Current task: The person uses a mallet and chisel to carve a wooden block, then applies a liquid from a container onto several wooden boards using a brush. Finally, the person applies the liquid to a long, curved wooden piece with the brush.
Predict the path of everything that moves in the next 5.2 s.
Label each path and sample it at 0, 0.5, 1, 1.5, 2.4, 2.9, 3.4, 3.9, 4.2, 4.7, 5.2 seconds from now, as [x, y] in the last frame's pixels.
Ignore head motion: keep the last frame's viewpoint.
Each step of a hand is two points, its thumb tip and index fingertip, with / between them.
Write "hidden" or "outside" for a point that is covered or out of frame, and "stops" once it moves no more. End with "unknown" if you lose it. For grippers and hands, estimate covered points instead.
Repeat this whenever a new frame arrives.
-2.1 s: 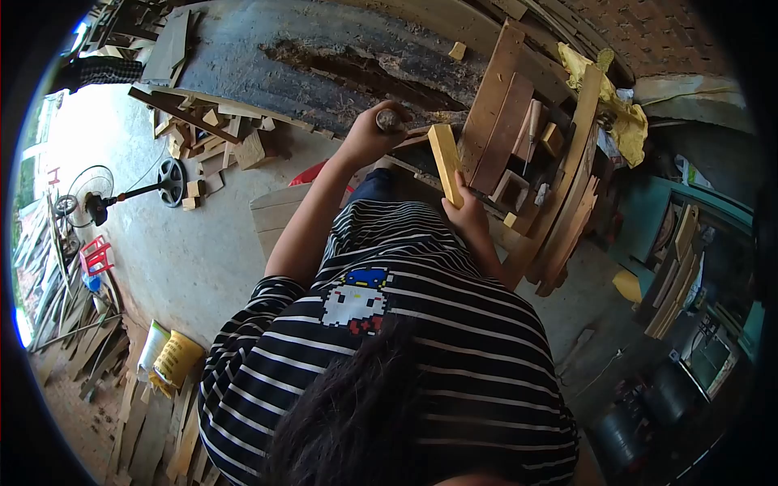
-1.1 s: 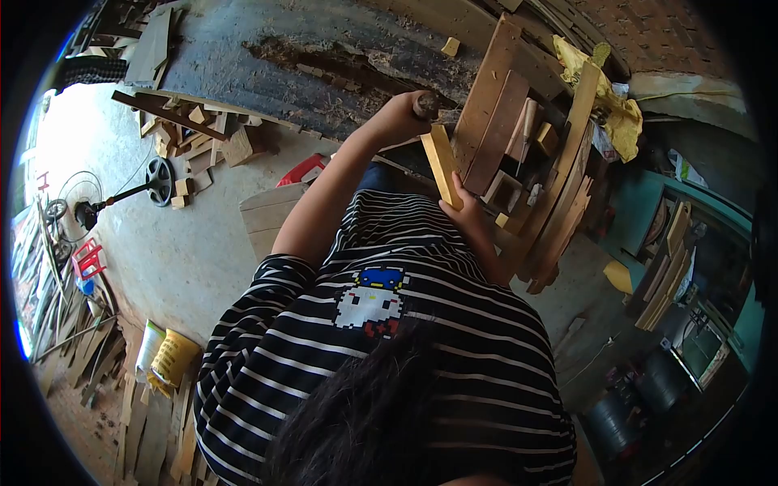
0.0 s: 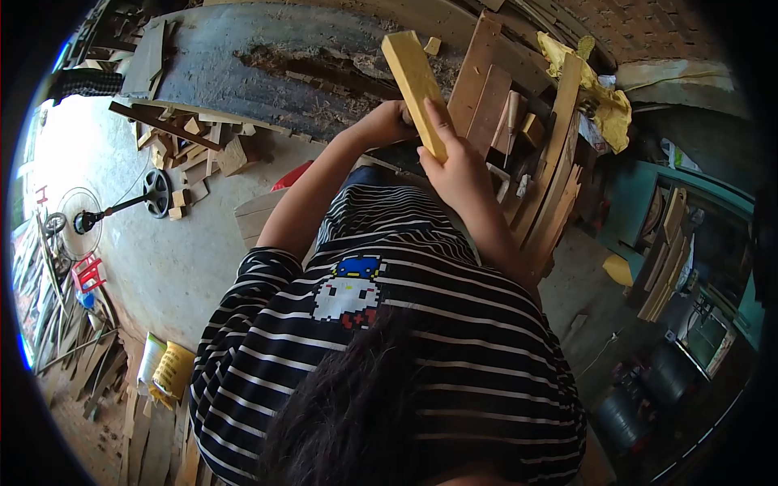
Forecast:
yellow wooden block mallet: [416, 94] [409, 94] [411, 87] [408, 80] [424, 139] [422, 146] [421, 142] [419, 144] [431, 159] [471, 147] [472, 135]
chisel with dark round handle: [406, 117] hidden hidden hidden [333, 119] [352, 145] [411, 107] [317, 121] [373, 117] [379, 130] [369, 125]
slotted wooden workpiece: [385, 132] [385, 132] [385, 132] [385, 132] [385, 132] [385, 132] [385, 132] [385, 132] [385, 132] [394, 127] [378, 115]
left hand: [419, 133]/[423, 116] [419, 137]/[427, 114] [419, 144]/[429, 129] [416, 137]/[428, 120] [360, 130]/[359, 120] [363, 154]/[379, 141] [409, 124]/[421, 110] [343, 130]/[345, 121] [377, 129]/[374, 119] [383, 136]/[383, 134] [364, 139]/[367, 121]
right hand: [425, 154]/[433, 102] [418, 147]/[426, 98] [419, 143]/[430, 95] [411, 135]/[422, 91] [418, 177]/[434, 150] [412, 182]/[432, 154] [408, 177]/[425, 149] [407, 179]/[425, 152] [413, 190]/[442, 169] [450, 171]/[481, 159] [443, 152]/[481, 134]

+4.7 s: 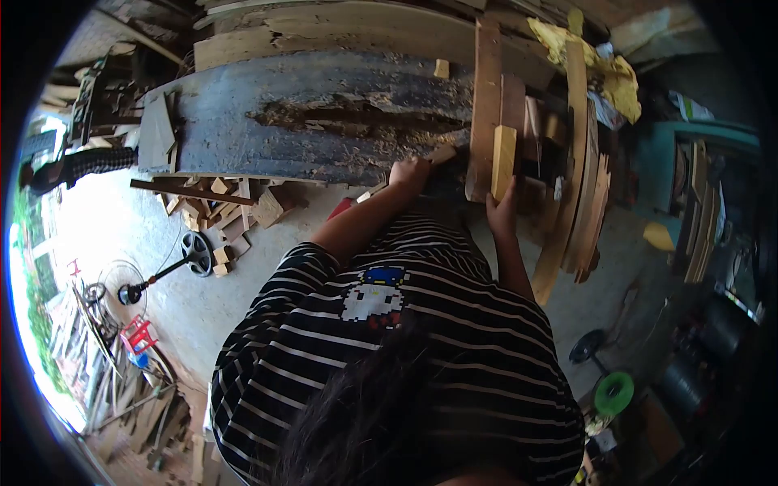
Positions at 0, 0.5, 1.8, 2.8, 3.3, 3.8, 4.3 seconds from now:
chisel with dark round handle: [413, 166] [408, 166] hidden [287, 230] [190, 230] [327, 201] [406, 209]
slotted wooden workpiece: [428, 163] [413, 159] [433, 187] [432, 178] [438, 170] [416, 158] [418, 172]
left hand: [419, 172]/[418, 169] [403, 182]/[402, 164] [355, 260]/[351, 263] [291, 232]/[280, 231] [189, 228]/[156, 220] [340, 203]/[329, 193] [406, 224]/[409, 182]
right hand: [489, 193]/[515, 175] [479, 177]/[512, 152] [440, 180]/[473, 142] [423, 188]/[436, 165] [425, 183]/[437, 163] [412, 180]/[418, 161] [426, 178]/[421, 166]

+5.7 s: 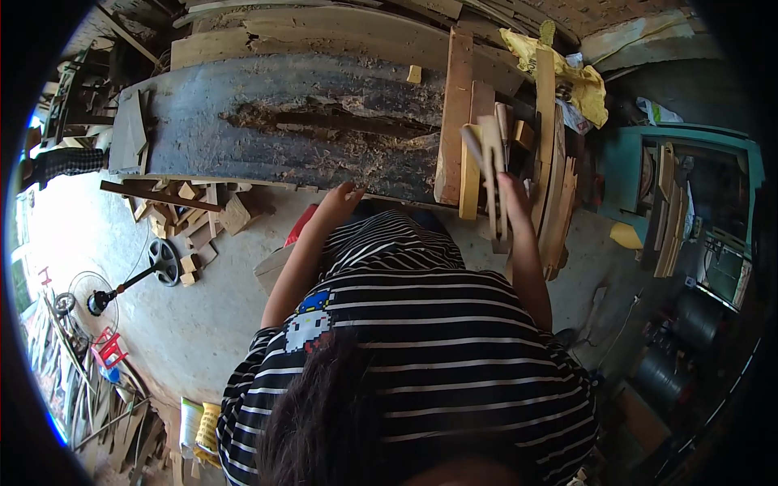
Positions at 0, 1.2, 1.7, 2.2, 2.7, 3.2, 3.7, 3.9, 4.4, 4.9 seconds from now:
chisel with dark round handle: [478, 156] [518, 169] stops
slotted wooden workpiece: [495, 180] [548, 210] [548, 203] [548, 196] stops
left hand: [360, 189]/[355, 184] [232, 177]/[220, 142] [640, 467]/[666, 469] [86, 107]/[63, 120] [611, 448]/[630, 429] [616, 470]/[648, 467] [97, 94]/[76, 93] [102, 133]/[93, 123] [97, 154]/[86, 143] [197, 150]/[187, 149]
right hand: [499, 175]/[490, 178] [535, 178]/[547, 184] [535, 184]/[546, 185] [547, 192]/[550, 188] [531, 185]/[533, 179] [512, 207]/[513, 202] [532, 209]/[532, 204] [541, 216]/[543, 212] [534, 222]/[542, 225] [533, 219]/[545, 227]

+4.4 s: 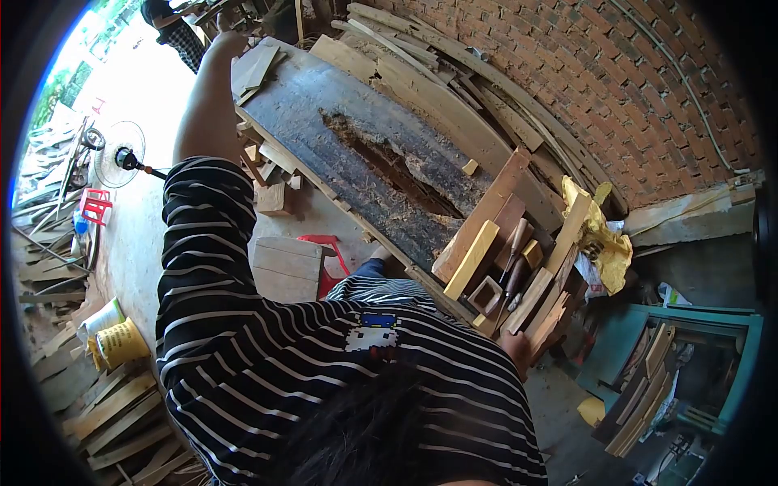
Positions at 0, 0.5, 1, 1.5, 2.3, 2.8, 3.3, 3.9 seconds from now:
left hand: [243, 50]/[241, 37] [296, 110]/[290, 105] [328, 235]/[327, 234] [342, 224]/[338, 225] unknown

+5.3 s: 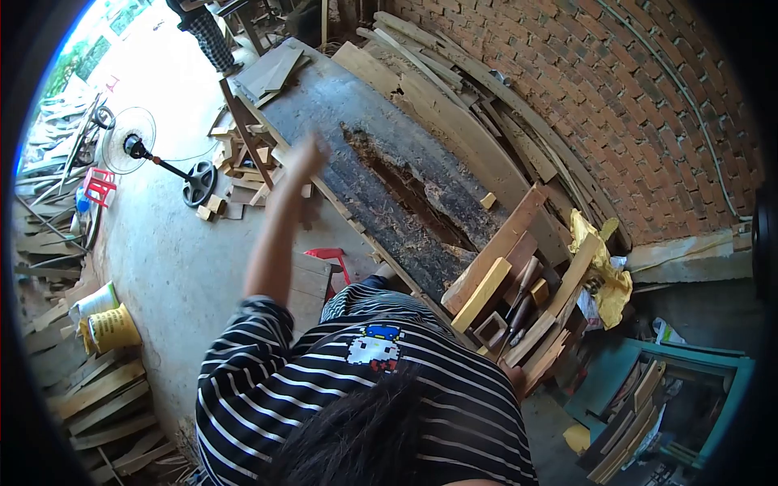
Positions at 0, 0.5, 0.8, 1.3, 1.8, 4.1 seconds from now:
left hand: [327, 158]/[316, 152] [315, 264]/[315, 268] [341, 289]/[338, 289] [352, 287]/[350, 286] [349, 291]/[345, 289] [350, 298]/[346, 296]

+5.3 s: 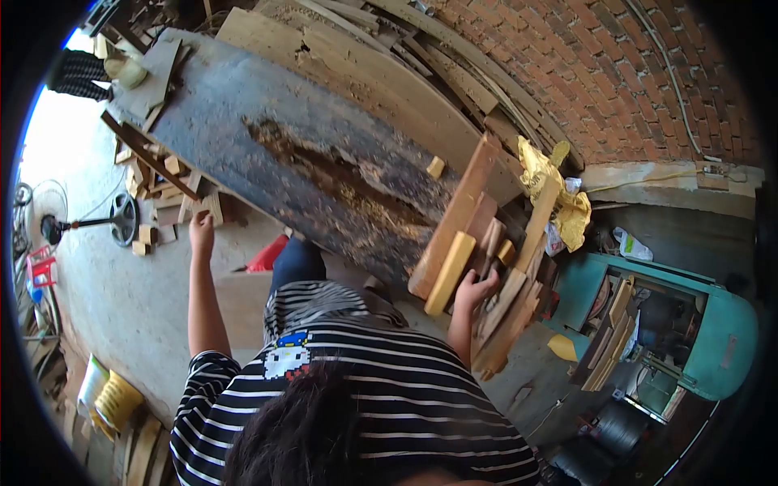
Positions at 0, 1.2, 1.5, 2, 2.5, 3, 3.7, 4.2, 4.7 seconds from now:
translucent plastic container: [125, 72] [130, 64] [133, 58] [294, 48] [471, 287] [537, 422] [569, 395] [519, 409] [517, 443]
wide paintbrush: hidden [114, 68] [113, 67] [321, 98] [415, 262] [483, 381] outside outside [470, 484]
left hand: [208, 213]/[207, 209] [114, 67]/[114, 77] [121, 55]/[117, 69] [278, 125]/[281, 119] [369, 277]/[374, 264] [462, 382]/[470, 381] [550, 392]/[548, 398] [531, 403]/[532, 395] [512, 418]/[518, 416]
right hand: [471, 270]/[492, 269] [408, 353]/[411, 364] [416, 349]/[417, 361] [359, 258]/[365, 260] [409, 308]/[431, 281] [478, 390]/[483, 385] outside outside outside

